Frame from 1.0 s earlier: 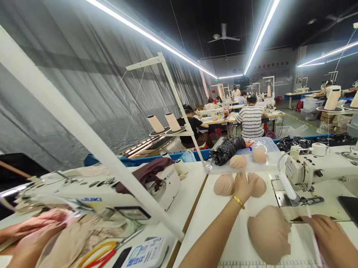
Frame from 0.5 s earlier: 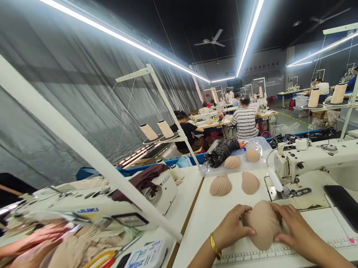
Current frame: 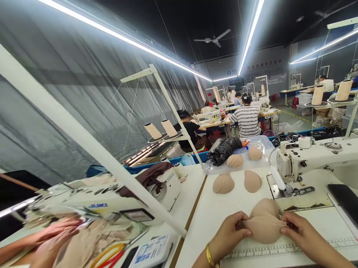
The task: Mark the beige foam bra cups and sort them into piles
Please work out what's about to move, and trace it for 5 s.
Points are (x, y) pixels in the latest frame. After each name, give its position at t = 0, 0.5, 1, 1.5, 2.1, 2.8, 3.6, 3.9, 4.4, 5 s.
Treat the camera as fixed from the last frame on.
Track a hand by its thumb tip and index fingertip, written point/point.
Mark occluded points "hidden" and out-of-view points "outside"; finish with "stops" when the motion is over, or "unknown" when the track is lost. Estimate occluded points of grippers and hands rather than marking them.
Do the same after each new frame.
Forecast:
thick stack of beige foam bra cups: (265, 221) (265, 216) (265, 216) (265, 216) (265, 216) (265, 219) (266, 220) (276, 216) (274, 223) (278, 225)
stack of beige foam bra cups: hidden (264, 239) (264, 234) (226, 226) (215, 228) stops
left hand: (252, 236)/(250, 226) (253, 243)/(255, 238) (252, 240)/(251, 240) (216, 226)/(214, 218) (249, 230)/(251, 221) (248, 226)/(247, 224) (237, 232)/(237, 231) (222, 231)/(218, 228) (245, 234)/(249, 206) (259, 228)/(258, 235)
right hand: (280, 226)/(285, 233) (286, 233)/(289, 243) (292, 231)/(286, 234) unknown

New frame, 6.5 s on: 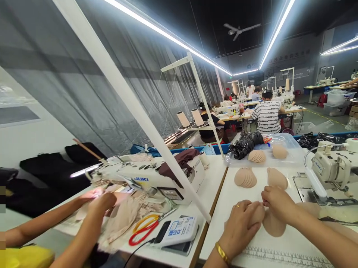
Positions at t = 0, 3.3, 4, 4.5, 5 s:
thick stack of beige foam bra cups: (275, 220) hidden hidden outside outside

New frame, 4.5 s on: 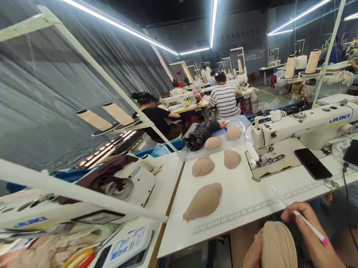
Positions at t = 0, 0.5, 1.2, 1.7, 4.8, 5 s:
white marker pen with pink end: (301, 217) (297, 218) (302, 211) (302, 209) (299, 201) (289, 198)
thick stack of beige foam bra cups: (279, 246) (286, 249) (271, 241) (270, 243) hidden hidden
left hand: (255, 235)/(271, 227) (268, 257)/(277, 224) (259, 252)/(261, 218) (259, 255)/(260, 220) unknown
right hand: (299, 216)/(290, 214) (299, 218)/(287, 215) (296, 201)/(295, 218) (297, 201)/(298, 221) (289, 201)/(286, 209) (284, 194)/(284, 210)

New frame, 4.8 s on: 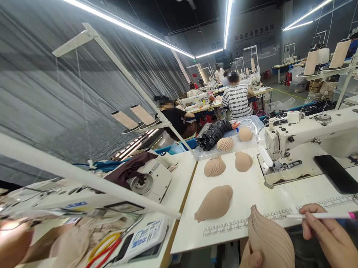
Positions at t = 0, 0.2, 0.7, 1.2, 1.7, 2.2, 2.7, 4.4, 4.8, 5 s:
white marker pen with pink end: (321, 216) (309, 211) (311, 214) (308, 222) (307, 224) (302, 231) (302, 232) hidden (273, 213) (287, 230)
thick stack of beige foam bra cups: hidden hidden hidden (276, 252) (276, 254) (274, 255) (274, 256) (210, 166) stops
stack of beige foam bra cups: (215, 203) (215, 203) (215, 203) (215, 203) (215, 203) (215, 203) (215, 203) (215, 203) (241, 213) (270, 242)
right hand: (308, 214)/(304, 222) (303, 206)/(302, 224) (303, 207)/(302, 227) (298, 217)/(301, 243) (297, 217)/(298, 244) (294, 225)/(301, 260) (293, 226)/(300, 261) unknown

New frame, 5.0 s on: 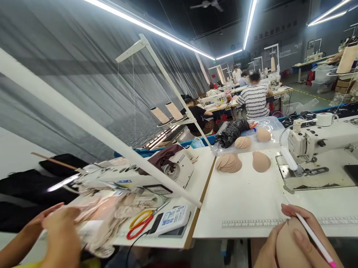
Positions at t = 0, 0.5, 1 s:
white marker pen with pink end: (312, 236) (337, 246) (344, 248)
stack of beige foam bra cups: (292, 245) outside outside
left hand: (298, 263)/(286, 225) outside/(303, 245) (296, 258)/(307, 246)
right hand: (295, 224)/(289, 208) (324, 232)/(309, 223) (327, 232)/(317, 223)

